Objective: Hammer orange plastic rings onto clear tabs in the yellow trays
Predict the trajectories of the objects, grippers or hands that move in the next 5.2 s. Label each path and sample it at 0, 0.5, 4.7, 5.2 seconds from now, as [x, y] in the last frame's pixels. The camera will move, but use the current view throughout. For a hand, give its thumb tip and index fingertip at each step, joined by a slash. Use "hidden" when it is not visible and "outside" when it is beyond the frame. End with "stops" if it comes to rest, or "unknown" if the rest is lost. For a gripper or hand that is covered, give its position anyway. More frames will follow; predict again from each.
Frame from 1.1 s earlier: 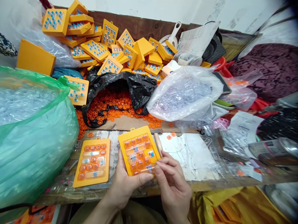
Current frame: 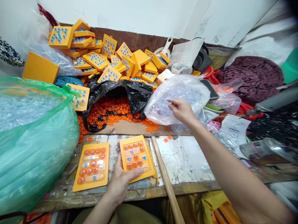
left hand: [143, 167]/[132, 151] [145, 165]/[128, 152] [118, 95]/[119, 85] [113, 68]/[111, 71]
right hand: [166, 102]/[166, 101] [149, 153]/[147, 149] unknown

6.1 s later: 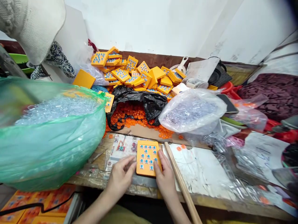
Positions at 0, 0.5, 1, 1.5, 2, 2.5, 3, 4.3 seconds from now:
hammer with wooden handle: [180, 178] [180, 178] [178, 167] [159, 163] [160, 163] [162, 161] [201, 170] [184, 169]
left hand: [132, 159]/[133, 154] [124, 143]/[127, 144] [137, 147]/[141, 135] [140, 148]/[140, 133] [139, 148]/[135, 132] [140, 148]/[138, 133] [169, 152]/[172, 151] [156, 140]/[158, 138]
right hand: [154, 159]/[156, 150] [156, 165]/[156, 154] [172, 167]/[174, 161] [162, 174]/[157, 157] [162, 172]/[159, 156] [163, 173]/[159, 156] [189, 165]/[205, 161] [177, 171]/[186, 162]

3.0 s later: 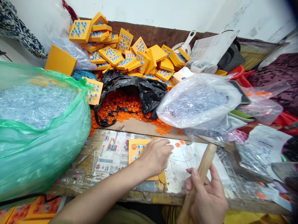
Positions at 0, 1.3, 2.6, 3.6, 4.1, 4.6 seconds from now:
hammer with wooden handle: [202, 172] [182, 170] [188, 173] [200, 175] [176, 172] [186, 169]
left hand: [167, 151]/[170, 150] [152, 137]/[154, 135] [157, 147]/[159, 140] [173, 153]/[177, 152] [146, 148]/[150, 134] [160, 135]/[163, 133]
right hand: [190, 169]/[207, 161] [175, 175]/[185, 161] [180, 177]/[191, 165] [189, 176]/[206, 167] [173, 184]/[174, 166] [180, 175]/[191, 163]

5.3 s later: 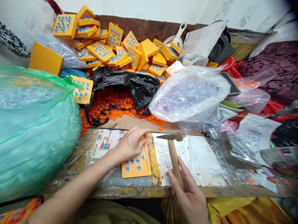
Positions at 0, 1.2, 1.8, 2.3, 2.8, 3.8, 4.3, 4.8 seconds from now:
hammer with wooden handle: [176, 164] [167, 169] [183, 167] [179, 167] [162, 173] [176, 167] [183, 164] [155, 177]
left hand: [144, 138]/[151, 131] [140, 148]/[145, 133] [156, 133]/[160, 134] [145, 127]/[147, 130] [138, 154]/[139, 142] [148, 130]/[152, 130] [151, 128]/[154, 131] [127, 163]/[129, 153]
right hand: [169, 175]/[174, 159] [168, 184]/[165, 167] [174, 175]/[186, 163] [171, 174]/[183, 161] [161, 189]/[161, 170] unknown

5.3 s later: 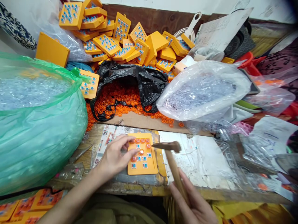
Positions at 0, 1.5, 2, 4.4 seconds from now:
hammer with wooden handle: [175, 172] hidden [188, 165] [192, 167]
left hand: [137, 147]/[137, 139] [145, 144]/[146, 135] [154, 123]/[156, 121] [159, 132]/[164, 133]

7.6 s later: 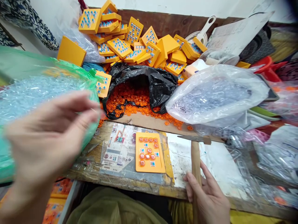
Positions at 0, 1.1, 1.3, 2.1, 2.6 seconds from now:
hammer with wooden handle: [196, 166] [172, 174] [168, 175] [179, 161] [172, 150]
left hand: [113, 129]/[111, 113] [141, 149]/[144, 142] [140, 150]/[147, 142] [137, 150]/[141, 138] [143, 148]/[137, 135]
right hand: [187, 171]/[200, 161] [171, 189]/[171, 171] [168, 187]/[166, 171] [177, 170]/[178, 157] [170, 165]/[162, 153]

